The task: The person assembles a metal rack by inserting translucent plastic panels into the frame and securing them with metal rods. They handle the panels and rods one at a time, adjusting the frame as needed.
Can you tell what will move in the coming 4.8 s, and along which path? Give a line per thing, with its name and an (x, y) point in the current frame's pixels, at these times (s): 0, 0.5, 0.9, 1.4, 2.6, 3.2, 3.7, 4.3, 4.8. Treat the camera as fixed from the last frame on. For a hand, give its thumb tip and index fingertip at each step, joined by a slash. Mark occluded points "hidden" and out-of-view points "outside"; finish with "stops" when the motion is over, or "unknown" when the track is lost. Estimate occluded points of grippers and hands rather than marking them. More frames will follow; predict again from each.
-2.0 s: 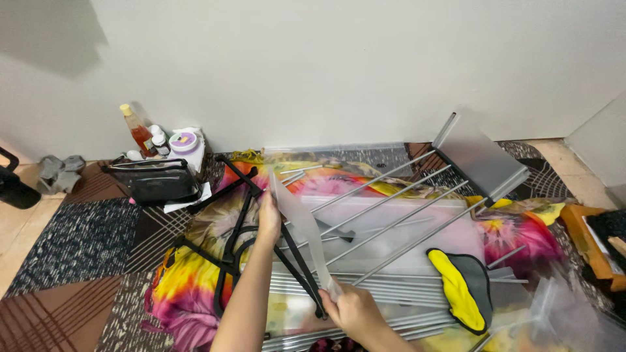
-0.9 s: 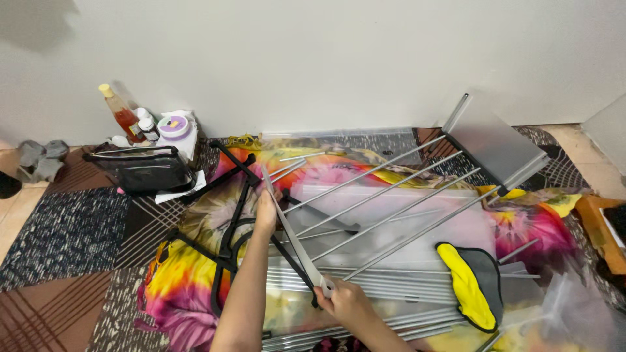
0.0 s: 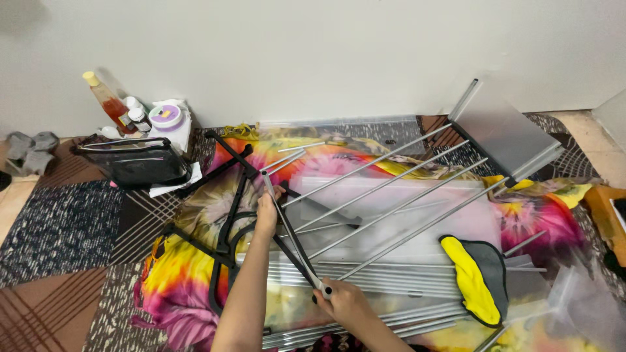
metal rod rack frame with black ends: (387, 198) (393, 203) (378, 201) (384, 199) (329, 230) (336, 232) (343, 243) (340, 237) (345, 238)
translucent plastic side panel: (291, 237) (286, 223) (264, 208) (267, 201) (178, 202) (190, 200) (191, 211) (183, 212) (183, 212)
translucent plastic side panel: (504, 131) (521, 136) (507, 136) (516, 138) (474, 225) (484, 233) (520, 230) (492, 231) (500, 229)
left hand: (267, 190)/(282, 193) (321, 295)/(292, 263) (298, 270)/(276, 253) (306, 266)/(276, 246) (177, 261)/(167, 244) (181, 265)/(177, 263) (352, 284)/(345, 263) (413, 268)/(402, 235) (444, 292)/(427, 238)
right hand: (316, 294)/(325, 289) (323, 302)/(324, 281) (300, 287)/(298, 274) (360, 259)/(360, 243) (285, 279)/(284, 268) (367, 274)/(377, 271) (464, 240)/(473, 229) (499, 203)/(496, 209) (539, 281)/(533, 263)

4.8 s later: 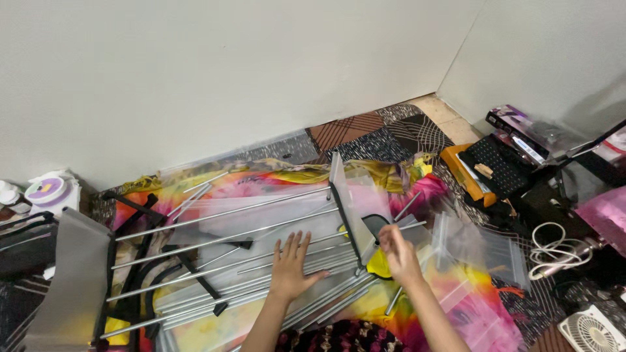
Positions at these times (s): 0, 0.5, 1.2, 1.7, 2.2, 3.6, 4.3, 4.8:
translucent plastic side panel: (350, 208) (351, 211) (353, 212) (354, 213) (353, 212) (356, 194) (359, 198) (365, 181)
left hand: (327, 274)/(306, 233) (342, 281)/(339, 250) (332, 243)/(318, 215) (327, 225)/(301, 193) (325, 227)/(300, 193) (340, 243)/(317, 218) (318, 221)/(302, 194) (313, 221)/(298, 197)
right hand: (383, 240)/(379, 228) (363, 246)/(373, 256) (364, 185)/(379, 178) (335, 165)/(337, 156) (332, 158)/(338, 157) (372, 227)/(384, 215) (343, 140)/(347, 139) (363, 124)/(362, 123)

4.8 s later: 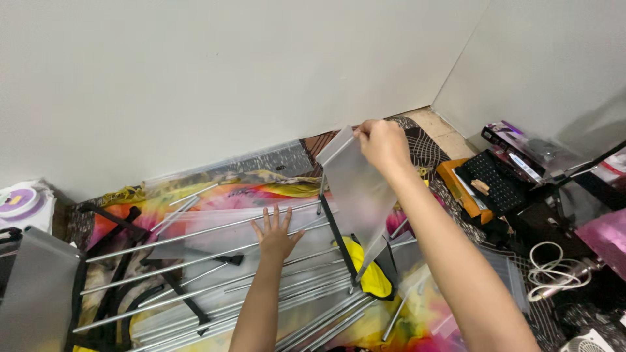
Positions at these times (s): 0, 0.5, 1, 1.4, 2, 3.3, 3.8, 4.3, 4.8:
metal rod rack frame with black ends: (211, 271) (214, 271) (220, 270) (211, 286) (211, 286) (211, 286) (211, 286) (197, 278) (202, 270)
translucent plastic side panel: (360, 194) (354, 208) (355, 169) (341, 190) (317, 261) (355, 258) (396, 207) (375, 198) (372, 199)
left hand: (305, 231)/(289, 206) (311, 250)/(292, 229) (326, 255)/(305, 229) (316, 241)/(311, 207) (251, 243)/(258, 225) (329, 204)/(324, 184) (358, 255)/(368, 250) (325, 229)/(329, 229) (317, 175)/(312, 162)
right hand: (358, 133)/(357, 132) (370, 237)/(384, 220) (399, 202)/(393, 189) (322, 237)/(322, 204) (351, 251)/(343, 243) (354, 219)/(350, 203) (393, 143)/(393, 145) (366, 132)/(373, 141) (354, 138)/(361, 145)

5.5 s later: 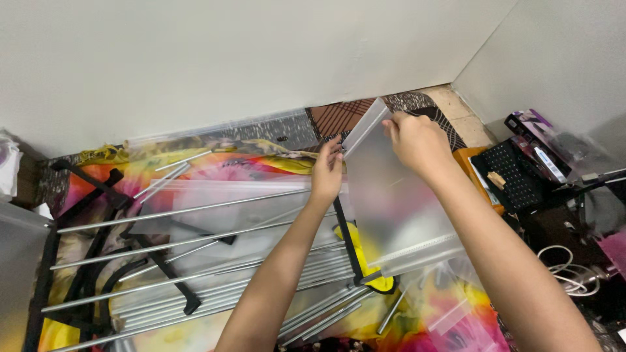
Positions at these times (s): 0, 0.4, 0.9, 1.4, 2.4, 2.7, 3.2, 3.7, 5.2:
left hand: (341, 156)/(338, 138) (341, 156)/(341, 141) (338, 152)/(342, 144) (338, 151)/(341, 144) (356, 225)/(363, 223) (375, 245)/(384, 244) (379, 272)/(384, 265) (386, 274)/(390, 264) (388, 271)/(390, 266)
right hand: (386, 122)/(393, 128) (389, 120)/(392, 131) (394, 126)/(393, 140) (380, 127)/(383, 134) (469, 210)/(440, 193) (426, 276)/(421, 252) (412, 263)/(404, 255) (414, 262)/(403, 258) (409, 266)/(399, 261)

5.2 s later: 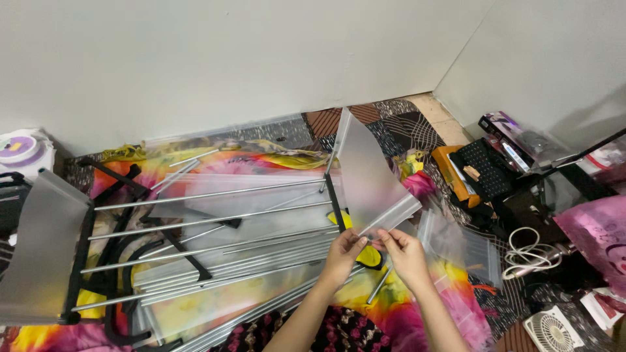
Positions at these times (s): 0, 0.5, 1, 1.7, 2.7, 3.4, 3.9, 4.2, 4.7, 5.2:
metal rod rack frame with black ends: (210, 235) (212, 235) (208, 236) (208, 236) (204, 243) (204, 241) (205, 237) (192, 203) (183, 189) (179, 180)
translucent plastic side panel: (45, 250) (45, 250) (45, 250) (45, 250) (45, 250) (45, 250) (45, 250) (11, 193) (34, 135) (32, 135)
translucent plastic side panel: (370, 178) (366, 180) (359, 188) (355, 192) (353, 204) (351, 207) (341, 203) (330, 198) (288, 181) (288, 179)
left hand: (366, 239)/(368, 235) (359, 232)/(367, 234) (357, 239)/(364, 242) (335, 177)/(343, 176) (333, 184)/(337, 184) (331, 185)/(337, 187) (278, 205)/(275, 207) (274, 184)/(263, 194) (242, 187)/(245, 175) (283, 235)/(274, 231)
right hand: (382, 233)/(375, 231) (372, 243)/(381, 244) (360, 252)/(371, 252) (361, 249)/(370, 248) (356, 257)/(366, 255) (353, 257)/(362, 255) (344, 262)/(352, 264) (320, 260)/(326, 253) (276, 253)/(278, 243) (318, 149)/(307, 147)

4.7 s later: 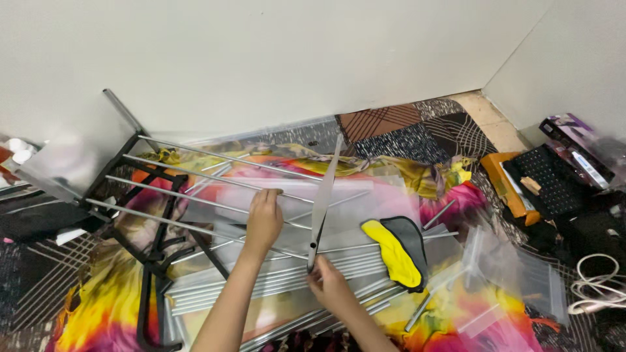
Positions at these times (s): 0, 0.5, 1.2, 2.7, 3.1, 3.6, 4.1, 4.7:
metal rod rack frame with black ends: (215, 203) (212, 196) (217, 194) (218, 193) (213, 194) (215, 202) (229, 221) (236, 213)
translucent plastic side panel: (78, 152) (76, 153) (80, 153) (81, 151) (78, 159) (67, 173) (78, 227) (86, 220)
translucent plastic side panel: (323, 198) (323, 195) (327, 201) (332, 199) (328, 196) (339, 188) (359, 182) (360, 179)
left hand: (275, 204)/(278, 191) (318, 258)/(309, 252) (318, 264)/(308, 255) (318, 266)/(311, 260) (292, 265)/(278, 239) (288, 248)/(280, 244) (299, 253)/(292, 241) (61, 277)/(2, 282)
right hand: (310, 276)/(313, 265) (355, 160)/(343, 158) (338, 143)/(336, 155) (345, 161)/(334, 161) (342, 236)/(344, 222) (335, 236)/(346, 232) (371, 228)/(378, 226) (365, 220)/(372, 223)

